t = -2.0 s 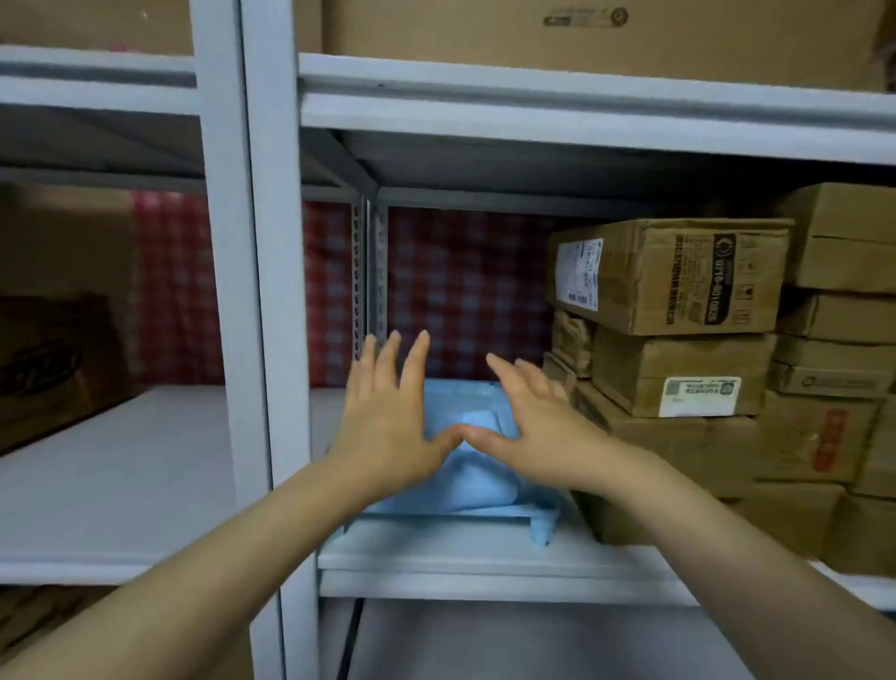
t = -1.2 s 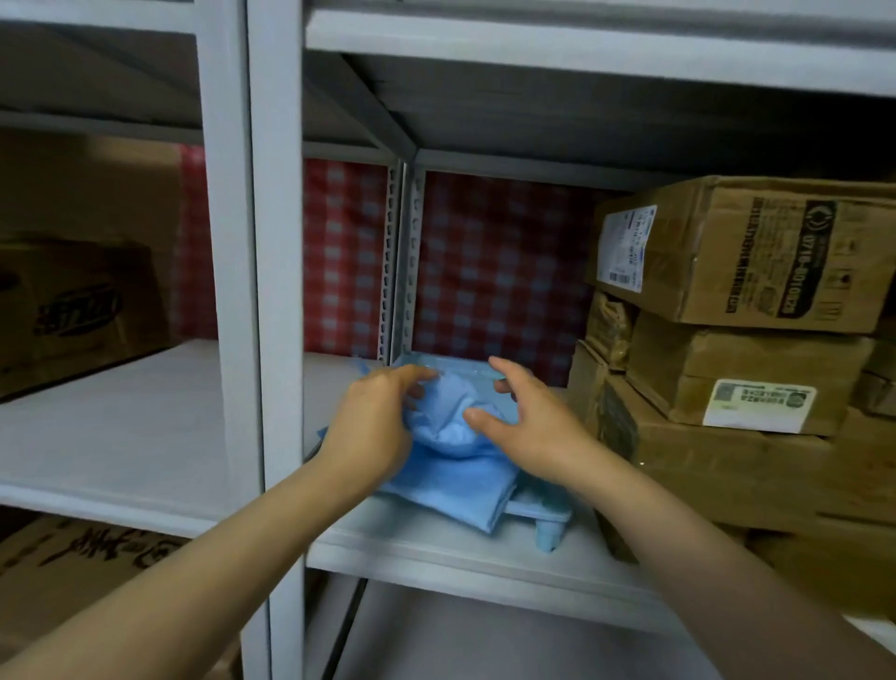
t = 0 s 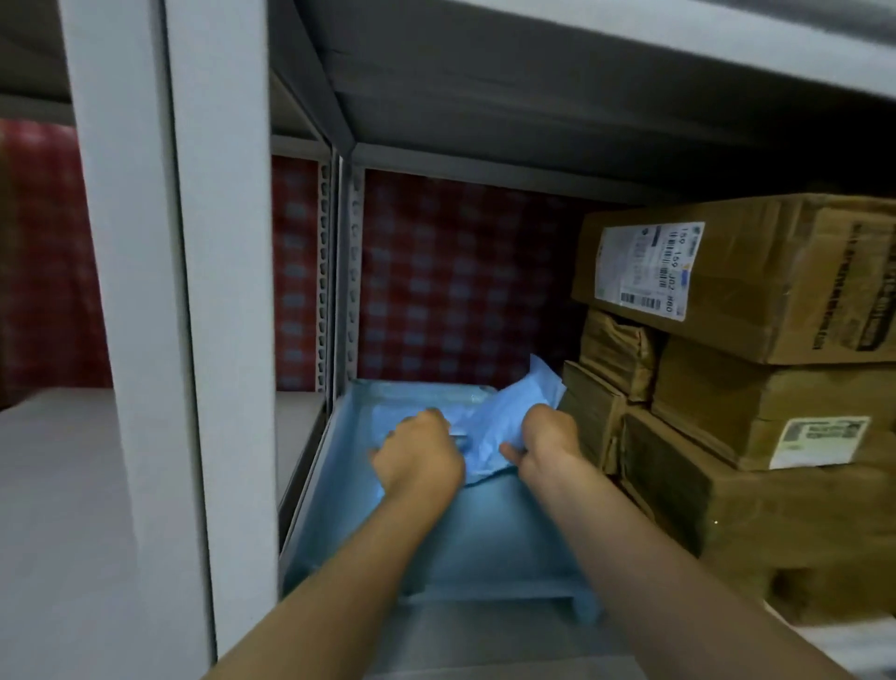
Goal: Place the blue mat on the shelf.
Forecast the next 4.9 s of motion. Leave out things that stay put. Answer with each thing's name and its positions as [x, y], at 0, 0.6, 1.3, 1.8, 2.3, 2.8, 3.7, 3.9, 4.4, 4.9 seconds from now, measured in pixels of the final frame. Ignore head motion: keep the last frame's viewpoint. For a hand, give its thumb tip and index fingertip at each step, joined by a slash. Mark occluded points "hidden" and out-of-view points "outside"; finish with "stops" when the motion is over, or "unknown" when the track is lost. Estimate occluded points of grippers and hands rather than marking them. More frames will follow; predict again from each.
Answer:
blue and white mat: [479, 428] [421, 410] [417, 426] [411, 413] [441, 447] [474, 510] [466, 545] [464, 504] [452, 514] [449, 459]
left hand: [437, 432]/[436, 421] [334, 403]/[303, 397] [346, 411]/[306, 409] [372, 415]/[310, 366] [393, 424]/[391, 422] [388, 528]/[409, 506] [368, 607]/[374, 597] [402, 522]/[396, 510] [409, 459]/[377, 420] [384, 333]/[379, 324]
right hand: [527, 412]/[526, 410] [470, 406]/[474, 410] [408, 411]/[436, 383] [427, 385]/[428, 374] [477, 462]/[464, 416] [567, 580]/[552, 556] [544, 530]/[574, 524] [513, 505]/[523, 489] [487, 389]/[487, 379] [480, 339]/[493, 329]

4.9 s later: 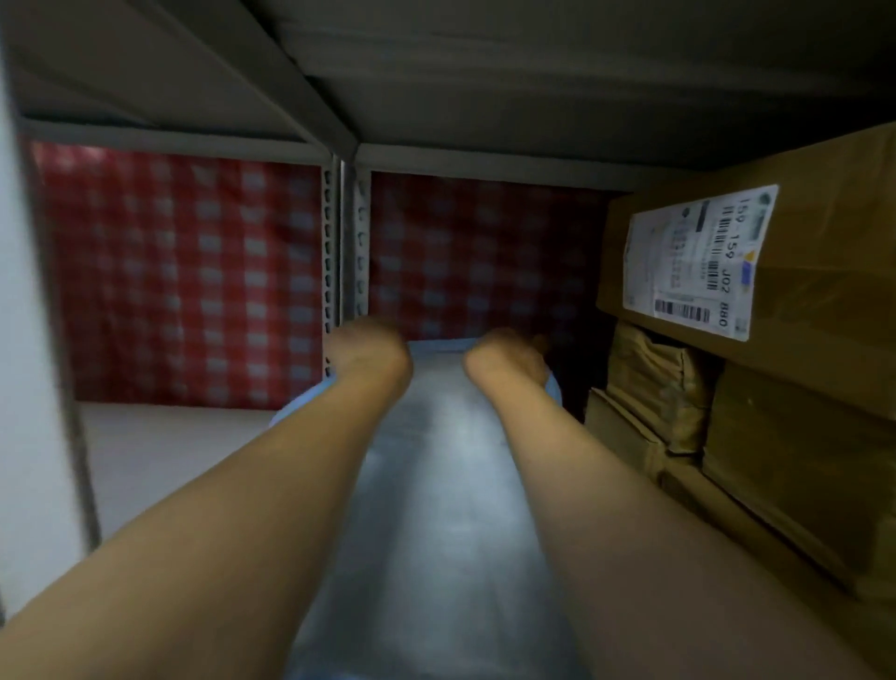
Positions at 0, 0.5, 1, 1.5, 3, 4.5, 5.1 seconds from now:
blue and white mat: [441, 505] [434, 512] [438, 532] [440, 551] [433, 518] [431, 513] [457, 566]
left hand: [373, 350]/[372, 340] [403, 399]/[395, 367] [376, 425]/[358, 417] [385, 441]/[374, 406] [405, 626]/[322, 571] outside [592, 505]/[512, 435]
right hand: [489, 358]/[508, 346] [458, 405]/[486, 379] [473, 433]/[505, 415] [442, 441]/[472, 437] [404, 674]/[473, 652] outside/[475, 658] outside

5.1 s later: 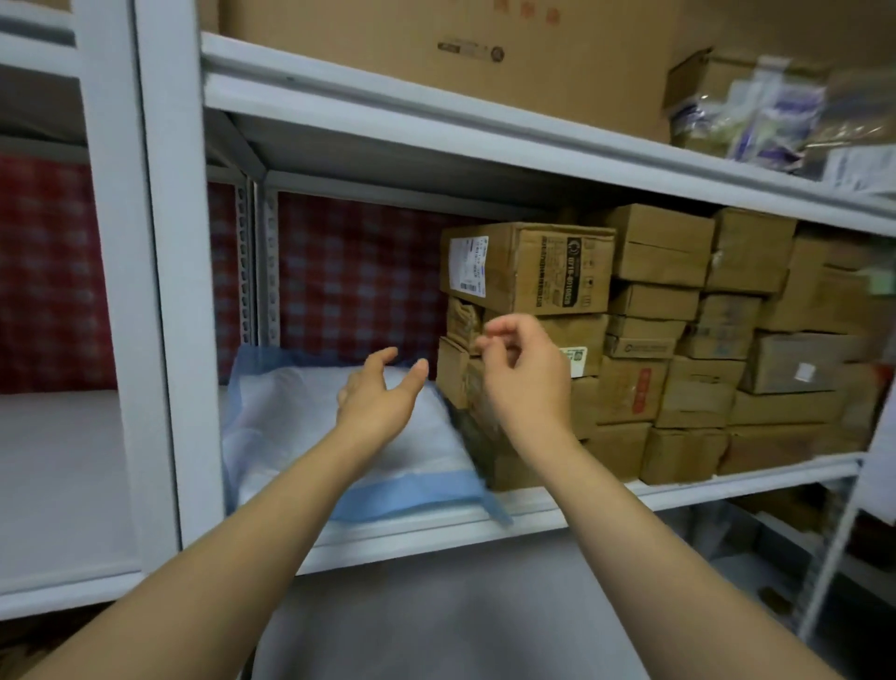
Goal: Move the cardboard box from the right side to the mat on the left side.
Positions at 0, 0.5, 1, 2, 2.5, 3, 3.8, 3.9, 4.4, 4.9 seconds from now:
large cardboard box with white shipping label: [526, 268] [525, 276] [514, 262] [344, 350] [320, 337] [339, 338] [338, 357] stops
left hand: [425, 356]/[395, 346] [511, 216]/[510, 258] [531, 197]/[489, 231] [306, 335]/[301, 367] [275, 298]/[279, 330] [266, 309]/[259, 333] [284, 326]/[244, 348] [293, 318]/[248, 334] [295, 349]/[255, 368] [274, 341]/[246, 353]
right hand: [493, 336]/[487, 323] [602, 287]/[620, 272] [611, 264]/[622, 253] [397, 352]/[398, 366] [395, 316]/[393, 331] [395, 311]/[404, 327] [382, 342]/[415, 350] [384, 339]/[416, 344] [387, 380]/[412, 382] [401, 352]/[419, 366]

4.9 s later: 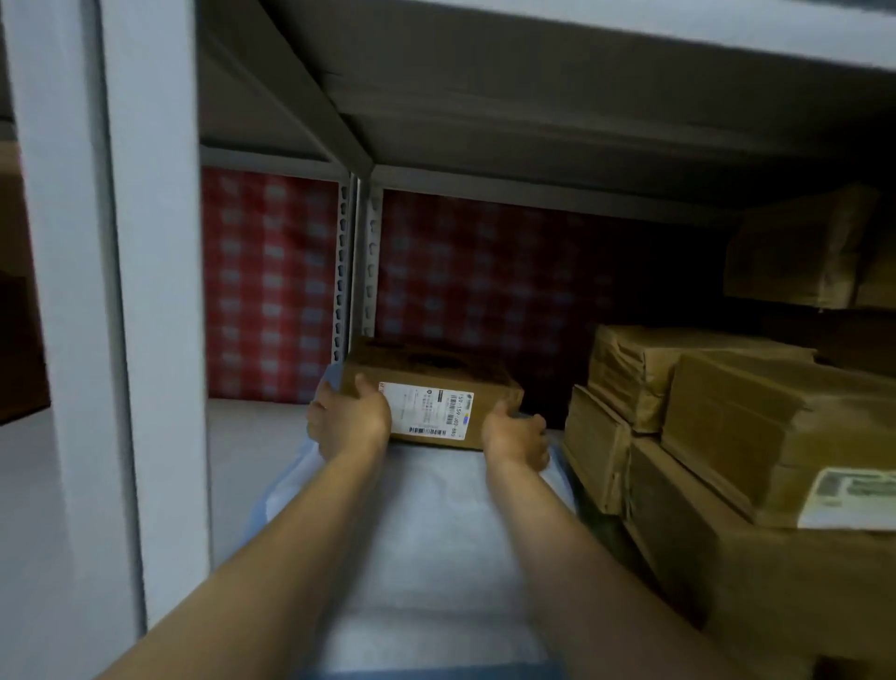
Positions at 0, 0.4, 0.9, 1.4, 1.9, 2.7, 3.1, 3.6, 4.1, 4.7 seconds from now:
large cardboard box with white shipping label: [431, 397] [434, 394] [438, 397] [433, 398] [434, 398] [436, 400] [413, 408] stops
small crumpled cardboard box: [658, 369] [658, 369] [658, 369] [658, 369] [658, 369] [658, 369] [658, 369] [658, 369] [658, 369] [619, 294]
small cardboard box with green-edged label: [784, 435] [784, 435] [784, 435] [784, 435] [784, 435] [784, 435] [784, 435] [784, 435] [765, 428] [767, 350]
left hand: [350, 373]/[320, 383] [354, 353]/[336, 370] [365, 365]/[339, 371] [379, 368]/[332, 371] [358, 369]/[338, 375] [374, 378]/[331, 387] [438, 334]/[403, 332] [632, 352]/[573, 346] [637, 308]/[569, 341] [597, 293]/[564, 287]
right hand: [512, 401]/[535, 421] [506, 375]/[524, 386] [510, 388]/[530, 401] [492, 414]/[541, 416] [535, 383]/[534, 399] [505, 386]/[551, 389] [508, 341]/[541, 326] [839, 382]/outside [884, 397]/outside [831, 333]/outside

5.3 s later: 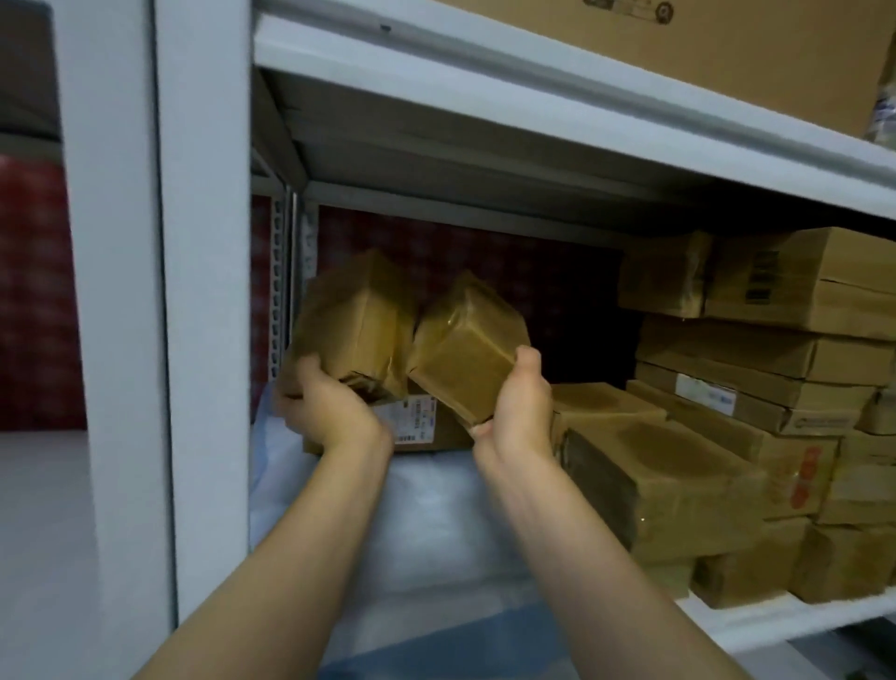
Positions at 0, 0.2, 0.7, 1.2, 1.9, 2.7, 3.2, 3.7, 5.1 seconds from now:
small crumpled cardboard box: [353, 329] [332, 343] [371, 304] [360, 352] stops
small cardboard box with green-edged label: [468, 348] [458, 351] [446, 320] [421, 355] [434, 355] stops
plain cardboard box: [595, 407] [595, 407] [595, 407] [595, 407] [595, 407] [595, 407] [595, 407] [566, 415] [431, 279]
taped brown cardboard box: [661, 484] [661, 484] [661, 484] [661, 484] [661, 484] [661, 484] [661, 484] [671, 488] [537, 326]
left hand: [313, 356]/[291, 366] [293, 366]/[275, 379] [360, 293]/[316, 307] [334, 326]/[299, 347] [352, 344]/[310, 346] [459, 349]/[426, 354] [553, 408]/[508, 423] [565, 391]/[535, 413] [418, 280]/[348, 307]
right hand: [513, 346]/[496, 354] [503, 343]/[483, 354] [480, 297]/[473, 312] [464, 322]/[466, 344] [456, 326]/[485, 335] [493, 324]/[510, 310] [711, 468]/[776, 483] [676, 452]/[697, 506] [562, 326]/[552, 333]

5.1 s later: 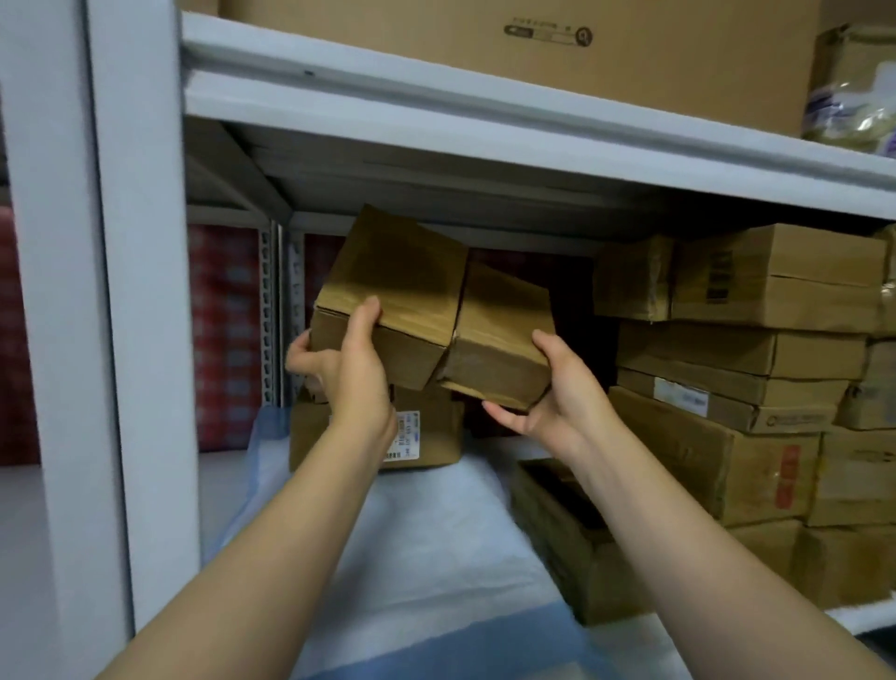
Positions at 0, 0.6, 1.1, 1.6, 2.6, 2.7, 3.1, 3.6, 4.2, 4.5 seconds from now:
plain cardboard box: [392, 297] [368, 278] [362, 312] [350, 317] [343, 315] stops
taped brown cardboard box: [497, 336] [450, 293] [437, 319] stops
cardboard box with black printed stripe: [574, 540] [574, 540] [574, 540] [574, 540] [574, 540] [574, 540] [618, 545] [640, 528] [603, 436] [480, 434]
left hand: [379, 299]/[317, 329] [350, 244]/[297, 270] [316, 270]/[302, 296] [307, 281]/[300, 305] [452, 407]/[412, 391] [479, 426]/[440, 410] [549, 458]/[514, 445] [528, 444]/[535, 443] [466, 378]/[474, 391] [360, 396]/[372, 415]
right hand: [527, 336]/[521, 343] [465, 270]/[475, 288] [456, 277]/[459, 297] [455, 277]/[459, 304] [606, 417]/[600, 409] [637, 447]/[635, 433] [665, 544]/[662, 564] [632, 523]/[641, 584] [600, 432]/[624, 447] [508, 429]/[522, 435]

